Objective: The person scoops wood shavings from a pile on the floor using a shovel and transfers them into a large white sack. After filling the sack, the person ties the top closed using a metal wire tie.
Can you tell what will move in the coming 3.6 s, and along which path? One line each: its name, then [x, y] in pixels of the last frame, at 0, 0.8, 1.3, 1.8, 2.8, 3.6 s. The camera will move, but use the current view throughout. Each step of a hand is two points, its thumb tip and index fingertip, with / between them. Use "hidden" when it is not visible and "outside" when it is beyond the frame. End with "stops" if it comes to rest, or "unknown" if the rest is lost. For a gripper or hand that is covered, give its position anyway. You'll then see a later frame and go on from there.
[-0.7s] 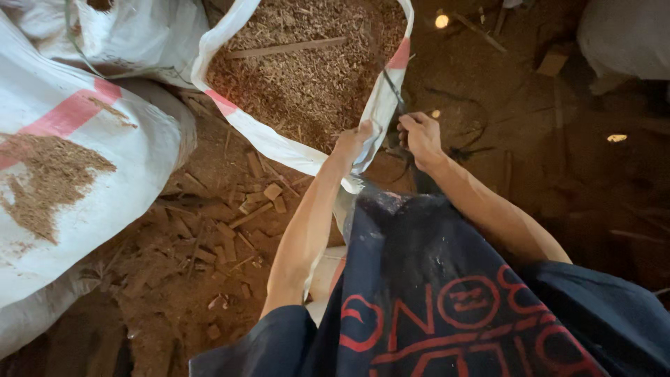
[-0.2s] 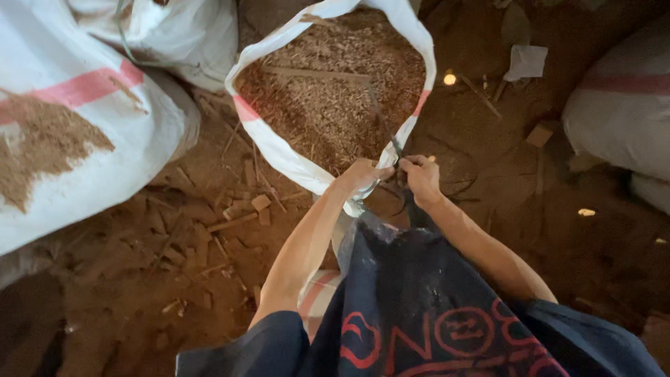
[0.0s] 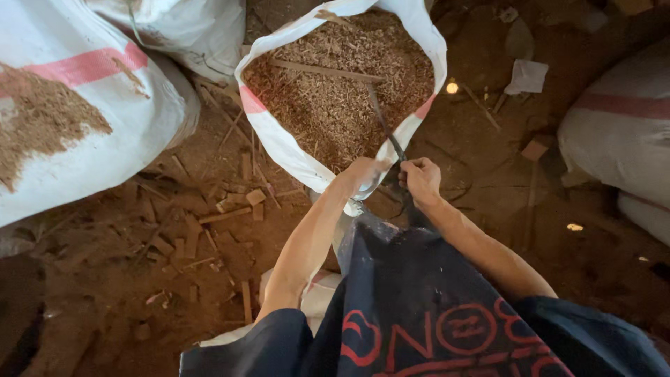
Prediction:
thin dark wire tie: [403, 160] [390, 180] [392, 183] [397, 176] [392, 177] [389, 181]
left hand: [389, 164]/[386, 173] [382, 163]/[380, 168] [378, 168]/[372, 164] [374, 157]/[375, 161] [374, 158]/[375, 165] [377, 167]/[371, 159]
right hand: [404, 163]/[405, 166] [383, 169]/[374, 172] [389, 167]/[379, 171] [387, 161]/[382, 161] stops

